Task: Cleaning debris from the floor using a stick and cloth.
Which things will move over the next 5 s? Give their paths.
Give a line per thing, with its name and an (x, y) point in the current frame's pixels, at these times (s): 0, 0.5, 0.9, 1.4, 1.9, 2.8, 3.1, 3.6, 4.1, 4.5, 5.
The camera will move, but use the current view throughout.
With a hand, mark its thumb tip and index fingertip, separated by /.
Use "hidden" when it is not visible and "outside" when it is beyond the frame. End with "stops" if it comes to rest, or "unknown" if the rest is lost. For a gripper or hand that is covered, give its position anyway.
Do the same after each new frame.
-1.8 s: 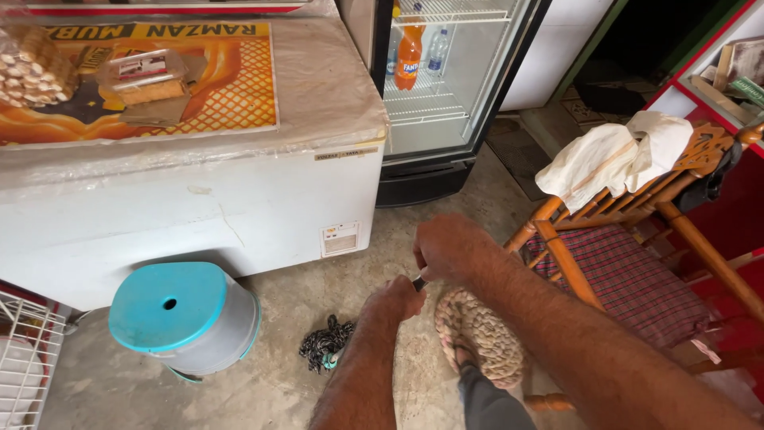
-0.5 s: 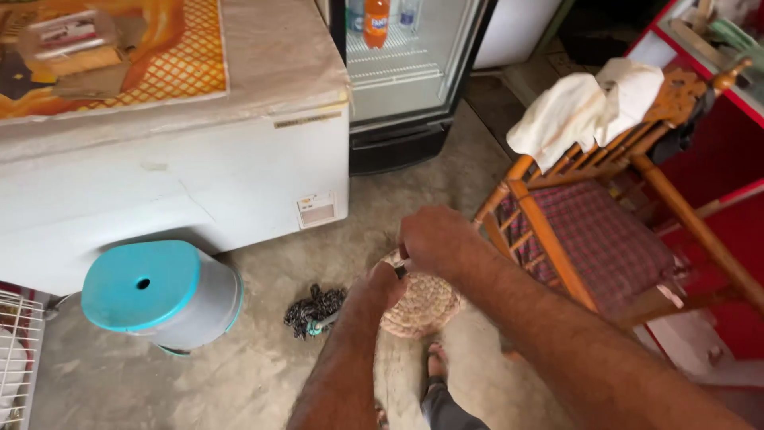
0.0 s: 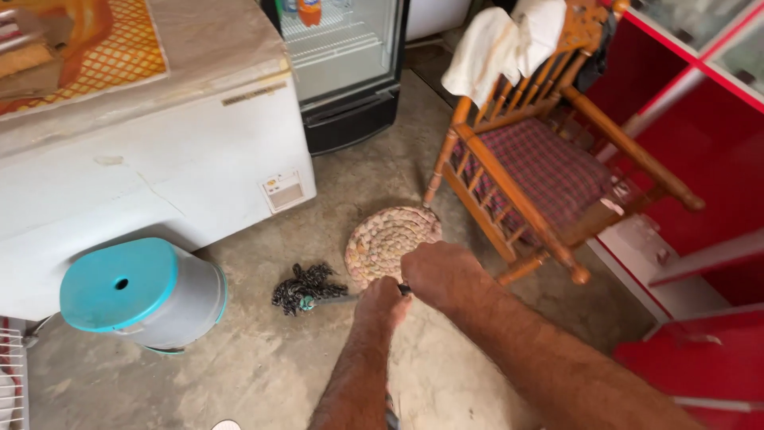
string mop with grey handle: (338, 299) (494, 422) (615, 429) (667, 358) (699, 316) (740, 238) outside (721, 245) (741, 258) (707, 254) (708, 255)
left hand: (408, 299)/(395, 295) outside/(562, 422) outside (701, 425)/(696, 428) (755, 378)/(746, 379) (739, 292)/(741, 294) outside (740, 300)/(733, 298) outside/(756, 317) (735, 307)/(729, 310) (742, 312)/(732, 312)
right hand: (419, 278)/(423, 278) outside outside outside outside outside outside outside outside outside outside

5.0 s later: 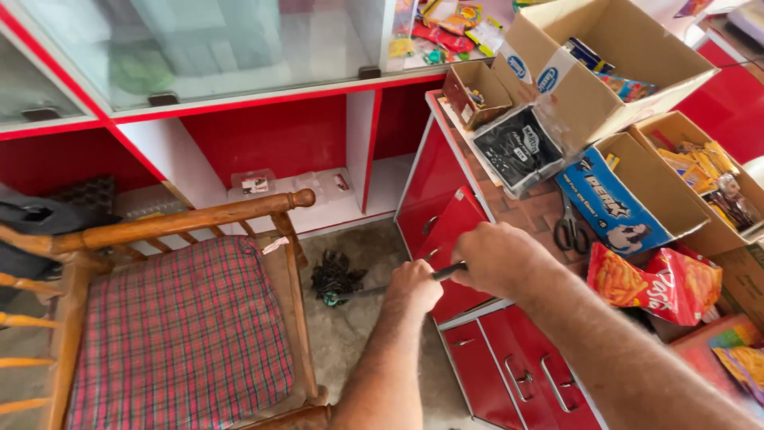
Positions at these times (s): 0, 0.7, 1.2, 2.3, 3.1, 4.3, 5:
string mop with grey handle: (370, 291) (351, 298) (355, 288) (352, 266) (325, 245) (312, 182) (277, 249)
wooden armchair with plaid cushion: (177, 328) (177, 328) (177, 328) (177, 328) (177, 328) (162, 331) (162, 361)
left hand: (435, 281)/(431, 280) (412, 272)/(406, 274) (423, 270)/(411, 272) (423, 240)/(410, 247) (401, 235)/(397, 231) (298, 219)/(298, 208) (259, 223)/(253, 228)
right hand: (458, 280)/(466, 270) (429, 259)/(430, 257) (427, 261)/(429, 261) (418, 224)/(425, 219) (410, 195)/(413, 178) (304, 126)/(319, 122) (243, 195)/(248, 208)

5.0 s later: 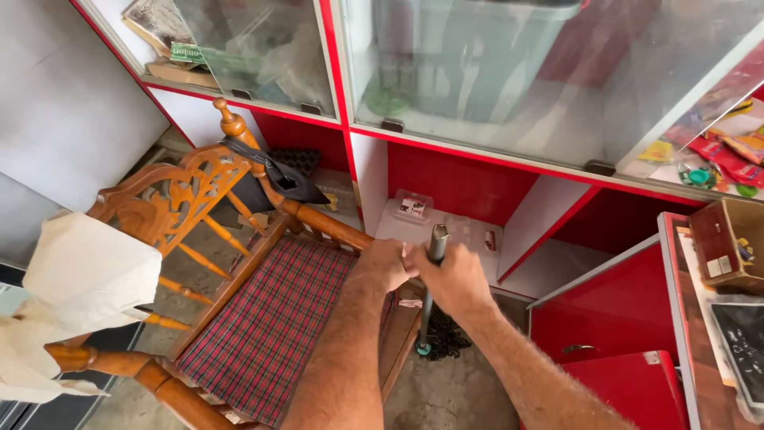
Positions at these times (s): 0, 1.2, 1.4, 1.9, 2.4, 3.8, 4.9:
string mop with grey handle: (426, 313) (375, 205) (345, 173) (335, 169) (324, 167) (443, 314) (474, 220)
wooden armchair with plaid cushion: (281, 322) (282, 280) (280, 273) (281, 264) (268, 278) (272, 306) (272, 306)
left hand: (412, 263)/(403, 262) (379, 248)/(377, 229) (390, 235)/(382, 228) (376, 241)/(364, 216) (371, 252)/(356, 223) (480, 299)/(469, 297) (453, 233)/(449, 230)
right hand: (421, 248)/(416, 259) (339, 192)/(350, 192) (313, 154)/(328, 181) (310, 150)/(316, 183) (298, 152)/(306, 191) (433, 192)/(437, 242) (504, 173)/(492, 206)

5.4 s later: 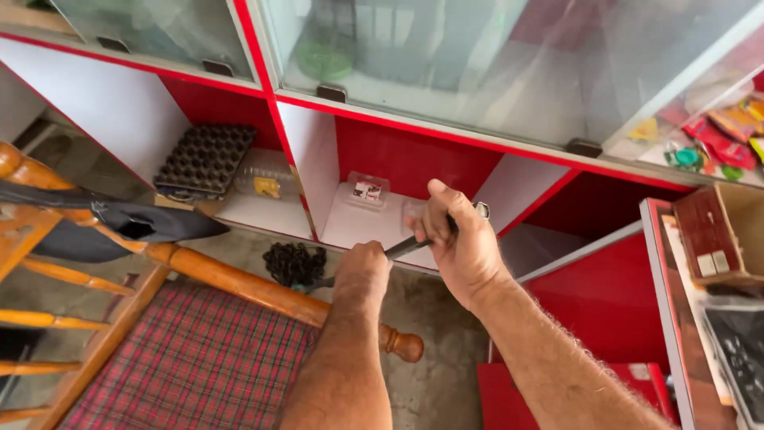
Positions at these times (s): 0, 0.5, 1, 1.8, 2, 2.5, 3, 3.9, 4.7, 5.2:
string mop with grey handle: (399, 250) (315, 253) (435, 226) (314, 242) (371, 214) (455, 248) (417, 249) (599, 429) outside outside
left hand: (393, 258)/(383, 255) (304, 263)/(294, 261) (452, 226)/(433, 230) (318, 254)/(311, 250) (372, 234)/(365, 231) (465, 263)/(449, 254) (401, 258)/(394, 253) (559, 403)/(539, 394) outside outside
right hand: (441, 179)/(459, 231) (334, 224)/(329, 252) (421, 141)/(436, 185) (313, 198)/(320, 221) (361, 132)/(360, 163) (428, 162)/(445, 202) (457, 168)/(475, 216) (706, 414)/outside outside outside

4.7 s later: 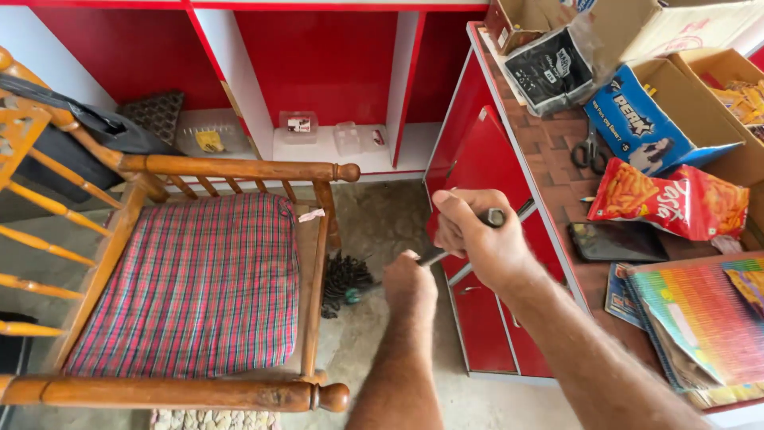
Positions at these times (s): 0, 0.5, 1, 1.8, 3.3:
string mop with grey handle: (427, 258) (509, 268) (502, 255) (434, 197) (487, 326)
left hand: (424, 261)/(420, 265) (507, 279)/(493, 290) (495, 281)/(488, 279) (428, 206)/(429, 211) (491, 321)/(477, 327)
right hand: (440, 196)/(463, 235) (506, 187)/(528, 216) (510, 165)/(522, 200) (456, 122)/(475, 162) (467, 266)/(490, 310)

